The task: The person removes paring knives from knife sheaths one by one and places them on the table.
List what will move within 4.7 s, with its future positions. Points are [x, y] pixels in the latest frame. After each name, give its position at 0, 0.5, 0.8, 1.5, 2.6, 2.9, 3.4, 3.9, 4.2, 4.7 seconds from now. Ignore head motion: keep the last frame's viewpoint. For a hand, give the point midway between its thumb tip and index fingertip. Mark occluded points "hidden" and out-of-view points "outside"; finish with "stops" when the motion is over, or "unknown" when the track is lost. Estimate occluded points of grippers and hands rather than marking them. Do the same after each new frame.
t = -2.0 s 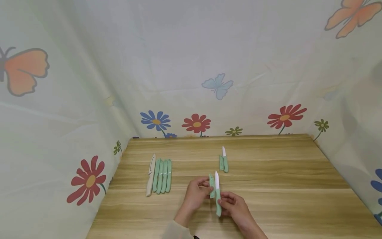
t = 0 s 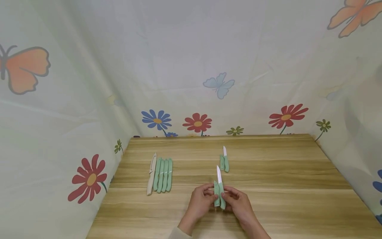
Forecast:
mint green paring knife: [221, 188] [221, 187] [219, 185] [217, 182] [214, 167] [213, 165] [212, 161] stops
mint green knife sheath: [217, 193] [216, 193] [214, 190] [211, 186] [211, 170] [210, 168] [208, 163] stops
left hand: [220, 188] [219, 188] [217, 189] [214, 185] [212, 172] [212, 167] [210, 161] stops
right hand: [224, 189] [223, 188] [221, 190] [220, 186] [217, 171] [216, 168] [215, 164] stops

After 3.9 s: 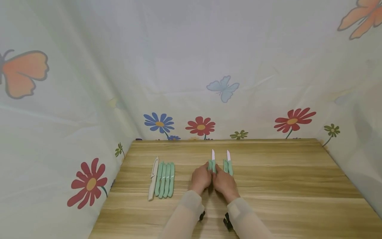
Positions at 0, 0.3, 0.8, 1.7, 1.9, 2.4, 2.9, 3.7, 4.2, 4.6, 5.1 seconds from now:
mint green paring knife: [171, 182] [171, 182] [171, 182] [171, 182] [171, 182] [171, 182] [171, 182] [173, 180] [176, 182] [178, 183] [184, 186]
mint green knife sheath: [173, 170] [173, 170] [173, 170] [173, 170] [173, 170] [173, 170] [173, 170] [174, 170] [175, 172] [177, 172] [181, 173]
left hand: [211, 164] [211, 164] [210, 164] [210, 165] [209, 164] [206, 172] [188, 179] [182, 181] [180, 179] [176, 181] [184, 184]
right hand: [217, 166] [217, 166] [217, 167] [218, 167] [218, 167] [217, 175] [197, 185] [184, 187] [186, 188] [188, 187] [194, 187]

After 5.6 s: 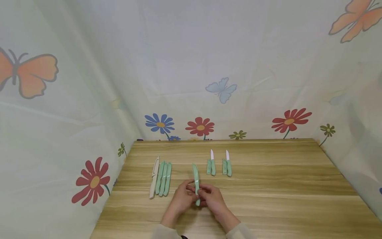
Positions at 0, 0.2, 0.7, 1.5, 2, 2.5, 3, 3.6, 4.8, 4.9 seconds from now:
mint green paring knife: [197, 187] [201, 186] [212, 188] [220, 192] [221, 192] [221, 193] [220, 194] [220, 198] [219, 204] [220, 204]
mint green knife sheath: [196, 173] [200, 172] [210, 174] [220, 177] [220, 178] [220, 178] [220, 179] [220, 183] [218, 186] [218, 186]
left hand: [199, 186] [204, 187] [214, 188] [221, 193] [221, 194] [221, 196] [221, 194] [219, 183] stops
right hand: [201, 186] [204, 186] [214, 188] [222, 191] [223, 192] [222, 193] [222, 195] [222, 198] [222, 203] [222, 204]

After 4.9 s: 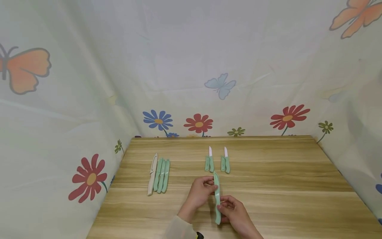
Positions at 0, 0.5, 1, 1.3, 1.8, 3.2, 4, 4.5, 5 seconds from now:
mint green paring knife: [218, 200] [217, 201] [216, 203] [216, 204] [216, 206] [216, 213] [220, 208] [222, 204] [223, 200]
mint green knife sheath: [217, 183] [216, 183] [216, 182] [215, 181] [214, 180] [208, 178] [212, 185] [215, 188] [216, 190]
left hand: [220, 181] [219, 181] [219, 180] [218, 179] [217, 178] [211, 175] [215, 180] [218, 184] [219, 187]
right hand: [220, 200] [220, 201] [219, 203] [218, 205] [217, 207] [218, 215] [222, 208] [224, 204] [225, 199]

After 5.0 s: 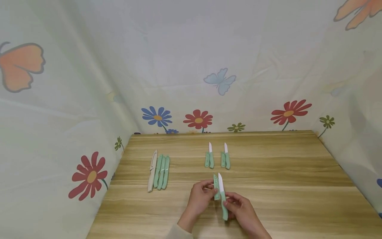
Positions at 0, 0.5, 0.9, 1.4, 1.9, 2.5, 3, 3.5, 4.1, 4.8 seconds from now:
mint green paring knife: [223, 197] [225, 190] [226, 188] [227, 188] [228, 188] [231, 188] [237, 185] [245, 179] [244, 171] [242, 161]
mint green knife sheath: [216, 187] [219, 190] [221, 193] [222, 194] [223, 195] [226, 193] [231, 188] [238, 180] [240, 173] [240, 165]
left hand: [219, 184] [222, 186] [224, 188] [225, 189] [225, 190] [228, 191] [232, 185] [239, 180] [242, 175] [240, 168]
right hand: [225, 195] [227, 189] [229, 186] [229, 186] [230, 187] [232, 191] [238, 189] [246, 182] [247, 172] [247, 162]

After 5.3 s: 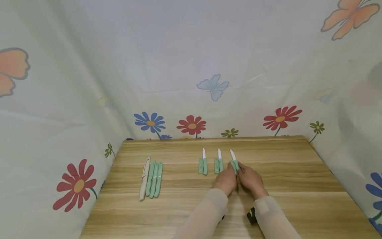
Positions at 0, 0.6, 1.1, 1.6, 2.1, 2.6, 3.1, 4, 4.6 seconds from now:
mint green sheathed paring knife: [159, 180] [159, 180] [159, 180] [159, 180] [159, 180] [159, 180] [159, 180] [162, 179] [173, 184]
left hand: [233, 168] [232, 166] [234, 170] [225, 177] [198, 181] [169, 184] [168, 187] [166, 183] [176, 185]
right hand: [241, 164] [240, 161] [240, 164] [235, 173] [204, 183] [184, 185] [173, 185] [175, 186] [183, 185]

